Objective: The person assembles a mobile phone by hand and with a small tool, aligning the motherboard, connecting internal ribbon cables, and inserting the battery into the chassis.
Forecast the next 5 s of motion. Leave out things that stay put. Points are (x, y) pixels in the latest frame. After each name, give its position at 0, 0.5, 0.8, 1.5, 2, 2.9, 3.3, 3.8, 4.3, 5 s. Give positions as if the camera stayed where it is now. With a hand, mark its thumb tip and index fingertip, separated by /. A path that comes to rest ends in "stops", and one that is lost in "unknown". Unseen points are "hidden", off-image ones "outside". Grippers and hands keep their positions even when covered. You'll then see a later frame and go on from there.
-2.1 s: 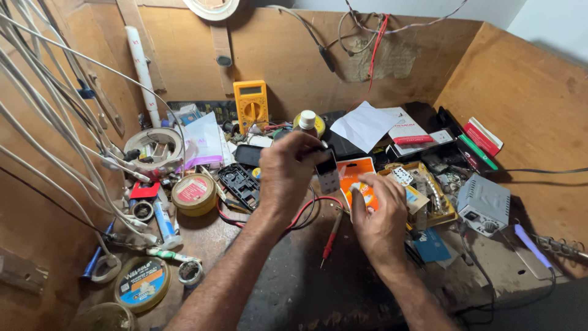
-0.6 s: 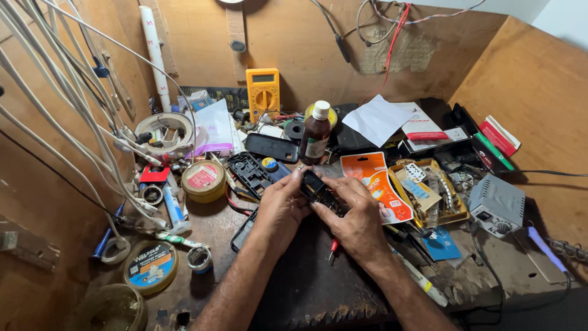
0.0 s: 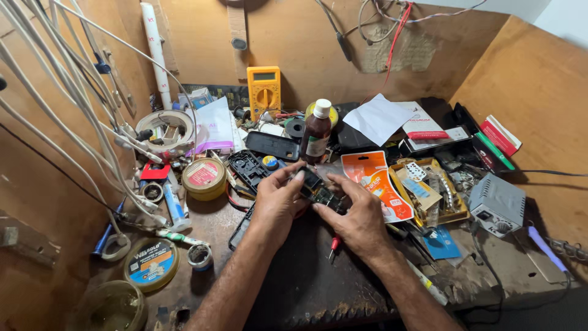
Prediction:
phone motherboard with screen and white keypad sheet: (321, 191) (322, 191) (324, 188) (320, 189) (321, 191) (326, 179) (324, 178) (326, 182) (337, 196) (343, 182)
black phone front cover with keypad: (242, 230) (242, 230) (242, 230) (242, 230) (242, 230) (275, 217) (298, 209) (305, 231) stops
left hand: (301, 174)/(306, 164) (307, 182)/(303, 164) (306, 175)/(308, 167) (309, 181)/(302, 163) (304, 171)/(299, 167) (279, 192)/(268, 179) (288, 180)/(293, 178) (271, 173)/(263, 167) (265, 173)/(237, 148) (330, 182)/(334, 189)
right hand: (317, 208)/(331, 176) (318, 208)/(327, 180) (311, 200)/(320, 172) (311, 204)/(317, 173) (309, 205)/(318, 178) (325, 192)/(327, 184) (322, 192)/(325, 183) (323, 196)/(330, 184) (335, 185)/(330, 189) (357, 164)/(338, 165)

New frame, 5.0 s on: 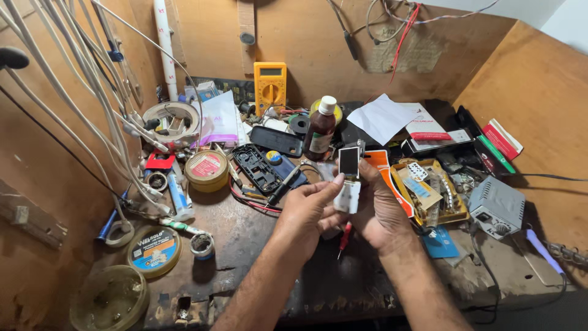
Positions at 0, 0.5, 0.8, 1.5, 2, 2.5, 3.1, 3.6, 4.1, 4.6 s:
phone motherboard with screen and white keypad sheet: (348, 179) (322, 181) (313, 188) (314, 195) (319, 193) (322, 192) (334, 192) (329, 196) (328, 198) (332, 195)
black phone chassis: (256, 169) (256, 169) (256, 169) (256, 169) (256, 169) (256, 169) (251, 157) (254, 155) (267, 165) (244, 183)
left hand: (336, 179)/(339, 186) (317, 173)/(312, 174) (306, 181)/(309, 177) (306, 188)/(306, 185) (298, 186)/(298, 178) (298, 182)/(292, 171) (276, 178)/(244, 170) (277, 179)/(245, 162) (258, 162)/(254, 158) (259, 137)/(254, 131)
right hand: (363, 162)/(343, 162) (348, 171)/(346, 166) (336, 184)/(336, 167) (321, 214)/(321, 182) (313, 212)/(312, 178) (309, 209)/(311, 177) (324, 206)/(332, 179) (320, 208)/(328, 182) (320, 210)/(327, 185) (322, 205)/(332, 182)

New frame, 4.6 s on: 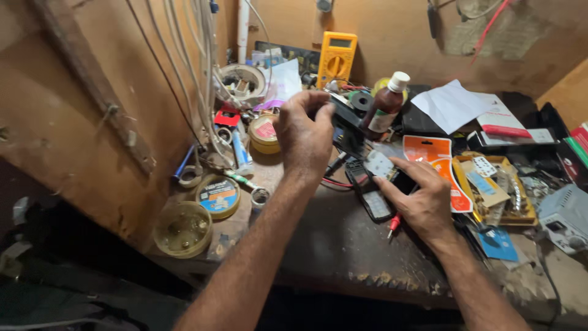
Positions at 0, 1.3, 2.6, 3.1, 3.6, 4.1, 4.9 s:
phone motherboard with screen and white keypad sheet: (390, 173) (391, 158) (379, 154) (383, 152) (389, 151) (395, 150) (418, 131)
black phone chassis: (345, 129) (373, 156) (374, 155) (376, 152) (376, 152) (375, 154) (381, 156)
left hand: (330, 104)/(325, 97) (352, 136)/(358, 135) (357, 160)/(363, 133) stops
right hand: (378, 181)/(392, 160) (382, 171)/(390, 147) (371, 165)/(375, 141) (376, 167)/(385, 138) (378, 164)/(387, 136) (382, 161)/(391, 135) (415, 145)/(418, 130)

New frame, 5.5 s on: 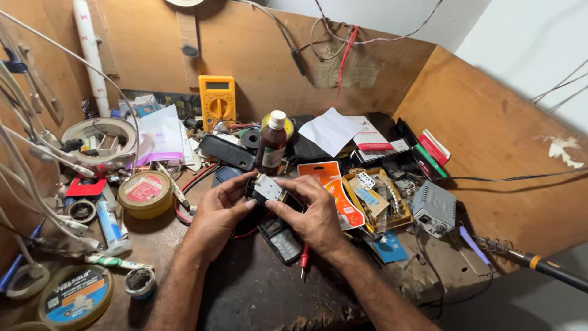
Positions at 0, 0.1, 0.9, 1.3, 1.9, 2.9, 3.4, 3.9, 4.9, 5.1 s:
phone motherboard with screen and white keypad sheet: (279, 194) (280, 193) (285, 196) (282, 187) (310, 188) (296, 186) (274, 193) stops
right hand: (270, 207)/(276, 183) (271, 207)/(277, 182) (276, 209)/(278, 184) (287, 202)/(282, 182) (324, 173)/(296, 179) (298, 184)/(288, 186) (267, 206)/(268, 181) (266, 208)/(267, 182) (266, 208)/(266, 184) (262, 209)/(262, 184)

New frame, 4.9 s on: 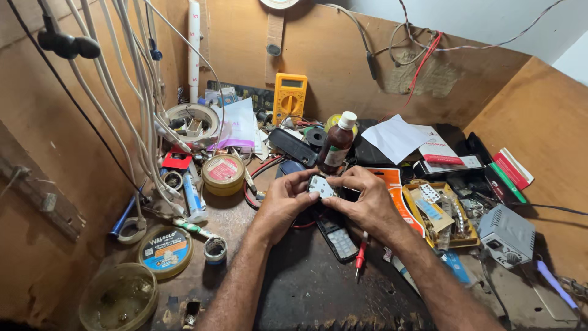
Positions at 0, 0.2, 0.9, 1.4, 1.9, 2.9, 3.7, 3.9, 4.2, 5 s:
phone motherboard with screen and white keypad sheet: (333, 190) (332, 191) (331, 191) (325, 191) (320, 190) (311, 177) (303, 203) (305, 205) (301, 182) (309, 228)
black phone front cover with keypad: (337, 236) (337, 236) (337, 236) (337, 236) (337, 236) (333, 221) (348, 196) (348, 197) (350, 188) (350, 188)
black phone chassis: (333, 194) (332, 194) (332, 192) (326, 192) (322, 192) (315, 179) (307, 205) (309, 207) (303, 182) (314, 229)
red and black multimeter test leads: (304, 224) (304, 224) (304, 224) (304, 224) (304, 224) (304, 224) (304, 224) (304, 224) (315, 222) (296, 209)
left hand: (317, 193)/(318, 170) (318, 188)/(318, 172) (315, 186)/(312, 172) (316, 185)/(315, 170) (311, 182)/(312, 172) (296, 177)/(295, 167) (301, 216)/(290, 192) (305, 222)/(293, 192) (301, 197)/(286, 176) (308, 242)/(294, 217)
right hand: (327, 204)/(329, 181) (324, 204)/(326, 181) (331, 191)/(332, 170) (323, 189)/(323, 183) (317, 188)/(323, 183) (324, 236)/(337, 212) (337, 211)/(356, 198) (337, 211)/(356, 196) (318, 232)/(323, 218) (314, 195)/(318, 189)

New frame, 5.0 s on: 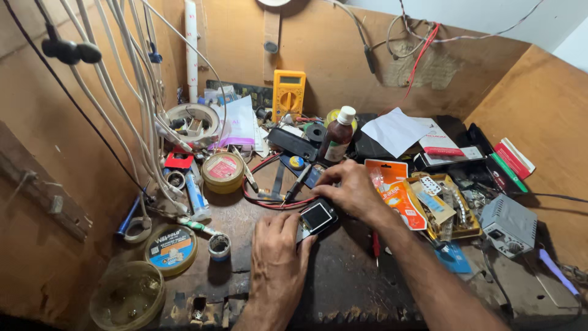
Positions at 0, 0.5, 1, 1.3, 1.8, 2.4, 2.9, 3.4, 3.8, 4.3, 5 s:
red and black multimeter test leads: (296, 204) (273, 205) stops
left hand: (310, 237)/(295, 212) (310, 237)/(296, 210) (311, 240)/(287, 200) (315, 236)/(286, 202) (310, 239)/(292, 201) (306, 238)/(290, 203) stops
right hand: (315, 190)/(319, 184) (312, 222)/(330, 208) (310, 223)/(325, 217) (346, 200)/(344, 205) (337, 199)/(334, 195) (322, 197)/(321, 197) (316, 197)/(318, 200) (315, 205)/(317, 206) (331, 197)/(330, 193) (331, 197)/(328, 200) (330, 198)/(327, 200)

